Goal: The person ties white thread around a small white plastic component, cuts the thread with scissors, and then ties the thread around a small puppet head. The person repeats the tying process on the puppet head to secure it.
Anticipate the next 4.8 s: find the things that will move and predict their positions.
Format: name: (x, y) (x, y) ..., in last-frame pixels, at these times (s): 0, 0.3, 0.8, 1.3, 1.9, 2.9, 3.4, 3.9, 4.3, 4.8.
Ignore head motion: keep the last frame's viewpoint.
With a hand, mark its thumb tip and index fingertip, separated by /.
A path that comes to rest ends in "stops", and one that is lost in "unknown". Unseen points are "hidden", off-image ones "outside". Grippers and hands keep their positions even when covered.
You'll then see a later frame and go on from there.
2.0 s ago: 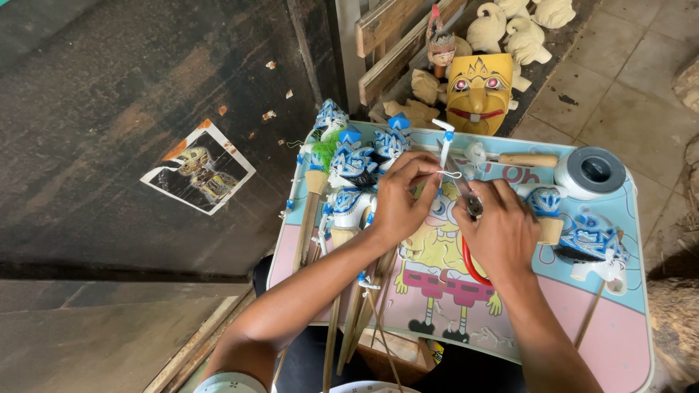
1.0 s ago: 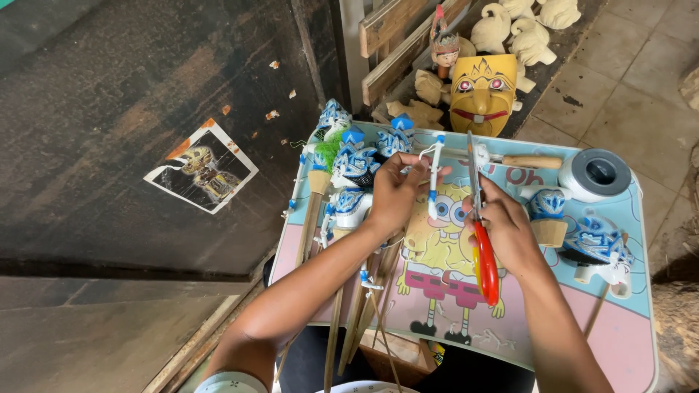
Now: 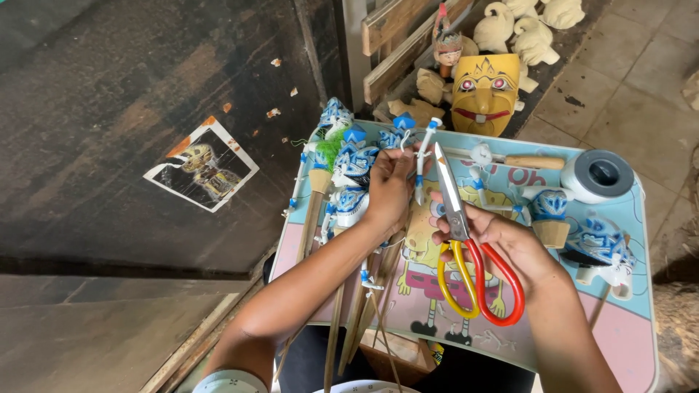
red and yellow handled scissors: (462, 236) (454, 236) (456, 233) (469, 232) (466, 227) (467, 223) (468, 221) (468, 220) (458, 219) (461, 219)
small white and blue jointed puppet arm: (421, 159) (423, 160) (421, 157) (421, 155) (425, 146) (434, 149) (434, 147) (432, 148) (426, 147) (425, 146)
left hand: (406, 150)/(408, 153) (408, 153)/(410, 156) (405, 151)/(407, 153) (408, 150)/(411, 153) (426, 156)/(426, 161) (428, 166)/(426, 165) (429, 167)/(428, 167) (425, 166)/(426, 166) (418, 163)/(420, 164) (420, 163)/(423, 163)
right hand: (474, 241)/(432, 202) (462, 235)/(434, 191) (460, 284)/(442, 189) (456, 240)/(439, 187) (448, 235)/(443, 181) (453, 231)/(449, 175) (454, 231)/(451, 178) (450, 221)/(446, 175) (448, 220)/(435, 203) (444, 222)/(433, 225)

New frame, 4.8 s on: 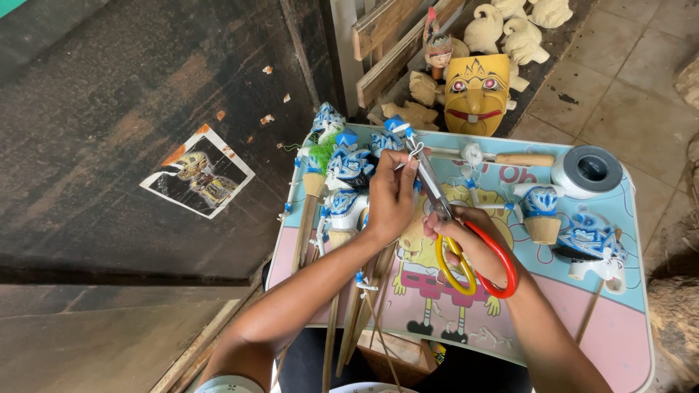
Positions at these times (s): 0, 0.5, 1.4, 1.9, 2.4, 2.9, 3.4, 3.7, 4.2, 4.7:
red and yellow handled scissors: (451, 218) (448, 221) (453, 218) (468, 211) (465, 215) (452, 212) (444, 217) stops
small white and blue jointed puppet arm: (414, 147) (415, 146) (419, 149) (423, 154) (430, 163) (427, 163) (425, 175) (424, 184) (421, 203) (418, 221)
left hand: (410, 164)/(412, 165) (409, 164)/(412, 165) (411, 165)/(414, 169) (419, 168)/(418, 170) (436, 185)/(435, 181) (431, 189)/(431, 188) (441, 186)/(440, 184) (444, 186)/(443, 184) (407, 159)/(431, 162) (437, 179)/(446, 172)
right hand: (434, 222)/(424, 224) (439, 225)/(424, 225) (434, 226)/(432, 232) (447, 220)/(439, 207) (450, 227)/(464, 181) (448, 230)/(455, 182) (439, 232)/(446, 199) (441, 236)/(447, 204) (390, 253)/(401, 246) (424, 216)/(421, 214)

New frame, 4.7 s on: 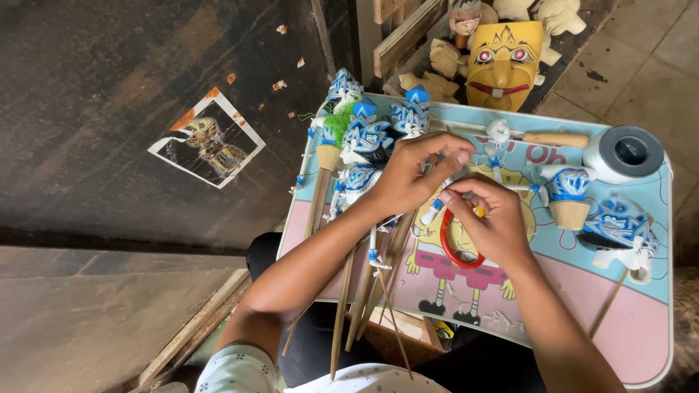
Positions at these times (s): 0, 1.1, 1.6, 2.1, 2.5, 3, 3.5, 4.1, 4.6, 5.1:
white and blue puppet torso with wooden base: (568, 193) (568, 193) (568, 193) (568, 185) (557, 157) (488, 170) (441, 137) (448, 141) (436, 135) (448, 141)
left hand: (465, 156)/(476, 148) (452, 154)/(458, 153) (471, 182)/(451, 186) (475, 217)/(445, 216) (483, 211)/(486, 183) (477, 205)/(477, 145) (459, 157)/(440, 101) (463, 169)/(450, 116) (454, 161)/(441, 110) (462, 170)/(452, 114)
right hand: (444, 196)/(441, 193) (467, 194)/(466, 191) (536, 177)/(557, 152) (556, 189)/(564, 157) (537, 159)/(588, 119) (468, 179)/(522, 136) (472, 184)/(468, 178) (468, 202)/(462, 197) (459, 211)/(449, 201) (464, 214)/(458, 202)

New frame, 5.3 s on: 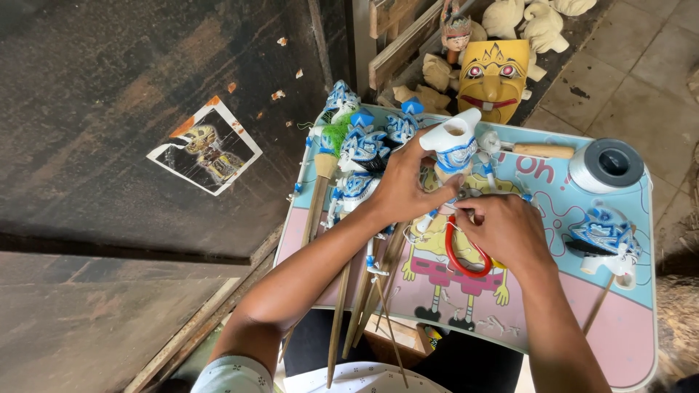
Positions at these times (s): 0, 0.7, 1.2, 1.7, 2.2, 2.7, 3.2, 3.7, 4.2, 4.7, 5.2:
white and blue puppet torso with wooden base: (454, 148) (457, 149) (433, 143) (450, 163) (430, 148) (435, 149) (449, 158) (447, 164) (443, 166) (449, 188) (447, 190)
loose length of white thread: (452, 227) (447, 229) (475, 224) (474, 216) (475, 226) (481, 227) (475, 224) (479, 226) (476, 223) (475, 227) (475, 231)
left hand: (461, 179)/(451, 124) (461, 179)/(452, 124) (441, 168)/(445, 139) (454, 187)/(440, 168) (455, 156)/(439, 138) (453, 166)/(439, 146) (466, 173)/(457, 147) (462, 185)/(452, 148) (467, 183)/(450, 151) (465, 176)/(467, 171) (471, 182)/(475, 169)
right hand: (459, 213)/(455, 209) (452, 212)/(459, 209) (489, 178)/(483, 177) (476, 181)/(471, 180) (481, 187)/(470, 187) (531, 175)/(516, 184) (488, 180)/(493, 172) (485, 177)/(481, 175) (494, 172)/(491, 171) (483, 178)/(481, 177) (473, 185)/(471, 182)

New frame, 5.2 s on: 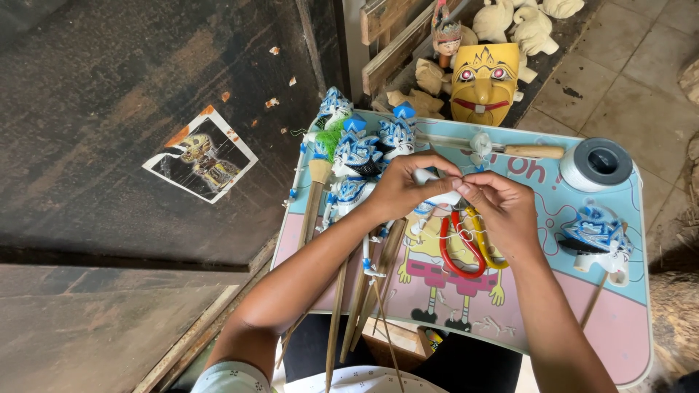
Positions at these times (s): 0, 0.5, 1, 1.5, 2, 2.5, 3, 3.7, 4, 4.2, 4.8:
white and blue puppet torso with wooden base: (436, 192) (421, 194) (418, 185) (408, 172) (416, 180) (424, 198) (422, 205) (428, 216) (432, 196) (426, 193) (428, 204)
loose length of white thread: (465, 231) (468, 221) (471, 220) (479, 226) (477, 223) (473, 220) (470, 218) (473, 221) (475, 229) stops
left hand: (459, 184)/(463, 171) (442, 165)/(445, 160) (426, 148)/(430, 146) (404, 130)/(408, 131) (429, 147)/(430, 142) (451, 170)/(454, 162) (454, 180)/(458, 168) (461, 200)/(467, 193) (451, 174)/(453, 156) (454, 176)/(455, 163) (457, 186)/(462, 174)
right hand: (462, 186)/(460, 184) (471, 184)/(464, 187) (481, 181)/(473, 182) (480, 180)/(475, 185) (488, 177)/(482, 167) (471, 185)/(461, 189) (501, 176)/(485, 180) (528, 174)/(513, 176) (485, 180)/(471, 174) (471, 190)/(463, 183) (462, 195)/(464, 188)

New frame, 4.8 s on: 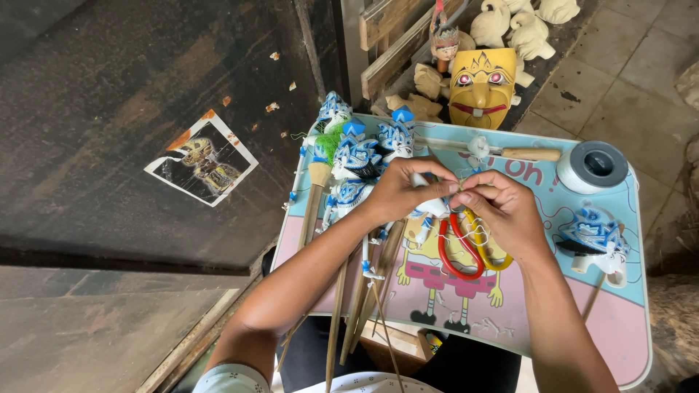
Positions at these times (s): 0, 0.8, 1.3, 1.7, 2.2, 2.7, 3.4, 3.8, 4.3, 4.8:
loose length of white thread: (473, 229) (469, 226) (470, 227) (467, 229) (466, 225) (464, 226) (453, 225) stops
left hand: (455, 188)/(460, 176) (453, 181)/(460, 179) (453, 182)/(462, 180) (454, 182)/(463, 180) (444, 181)/(446, 159) (444, 183)/(440, 159) (452, 175)/(446, 166) (451, 174)/(447, 166) (452, 174)/(448, 166) (454, 181)/(449, 166)
right hand: (460, 196)/(462, 190) (462, 189)/(458, 187) (463, 187)/(457, 196) (459, 190)/(454, 192) (472, 183)/(469, 180) (474, 182)/(474, 180) (469, 185)/(467, 186) stops

